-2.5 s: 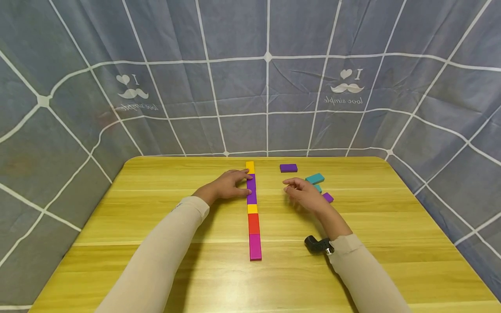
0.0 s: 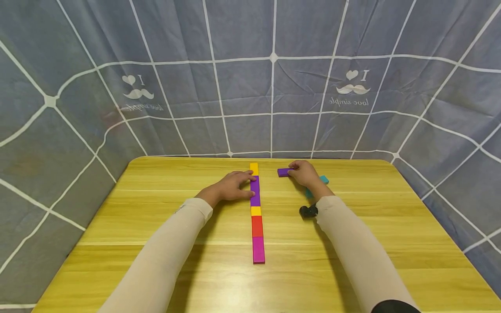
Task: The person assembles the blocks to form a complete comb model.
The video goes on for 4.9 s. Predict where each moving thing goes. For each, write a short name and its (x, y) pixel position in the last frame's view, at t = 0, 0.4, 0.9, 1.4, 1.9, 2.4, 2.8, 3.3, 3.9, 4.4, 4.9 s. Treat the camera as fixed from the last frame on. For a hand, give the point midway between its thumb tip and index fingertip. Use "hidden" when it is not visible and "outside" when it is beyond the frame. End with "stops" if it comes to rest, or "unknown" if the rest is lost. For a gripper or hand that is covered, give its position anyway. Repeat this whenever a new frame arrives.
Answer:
dark purple block: (286, 172) (282, 172) (281, 171) (279, 170) (273, 168) (268, 169) stops
right hand: (286, 169) (285, 169) (284, 170) (282, 168) (276, 167) (272, 167) (269, 167) (268, 166) (268, 166) (275, 160) (298, 159)

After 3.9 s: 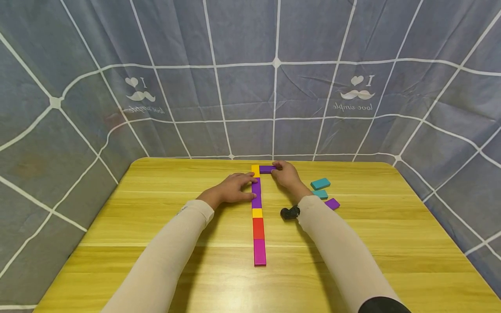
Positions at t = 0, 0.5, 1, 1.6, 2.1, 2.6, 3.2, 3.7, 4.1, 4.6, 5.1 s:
right hand: (270, 167) (277, 162) (301, 161) (323, 171) (324, 180) (324, 183) (322, 185) (322, 185) (321, 186) (320, 185) (316, 184)

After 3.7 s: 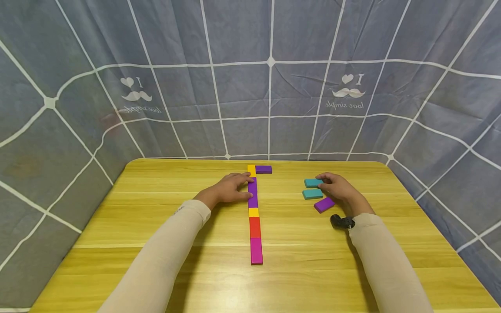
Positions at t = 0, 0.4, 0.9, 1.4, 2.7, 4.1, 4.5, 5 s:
teal block: (314, 183) (313, 183) (312, 182) (310, 181) (291, 180) (275, 179) (272, 179) (269, 178)
right hand: (316, 183) (315, 183) (314, 183) (310, 181) (291, 180) (275, 178) (273, 178) (270, 176)

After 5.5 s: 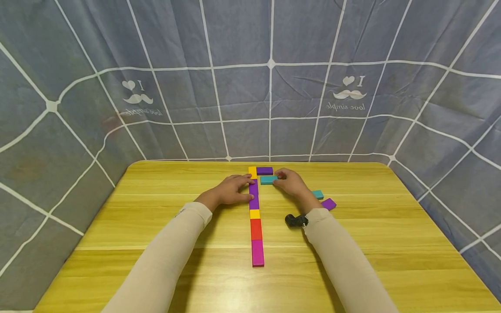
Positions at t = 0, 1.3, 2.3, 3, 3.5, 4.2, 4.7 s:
right hand: (272, 178) (269, 180) (270, 180) (271, 180) (271, 178) (296, 173) (315, 191)

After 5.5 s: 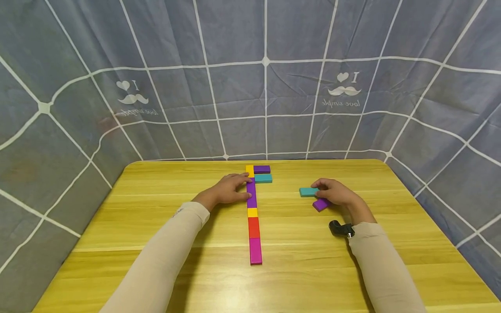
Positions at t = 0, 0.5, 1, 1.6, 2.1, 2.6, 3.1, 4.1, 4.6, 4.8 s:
teal block: (309, 191) (307, 191) (303, 189) (299, 189) (296, 189) (294, 190) (288, 190) (277, 187) (273, 188) (271, 188)
right hand: (311, 191) (309, 190) (307, 189) (302, 189) (299, 189) (297, 189) (291, 189) (280, 187) (275, 187) (273, 187)

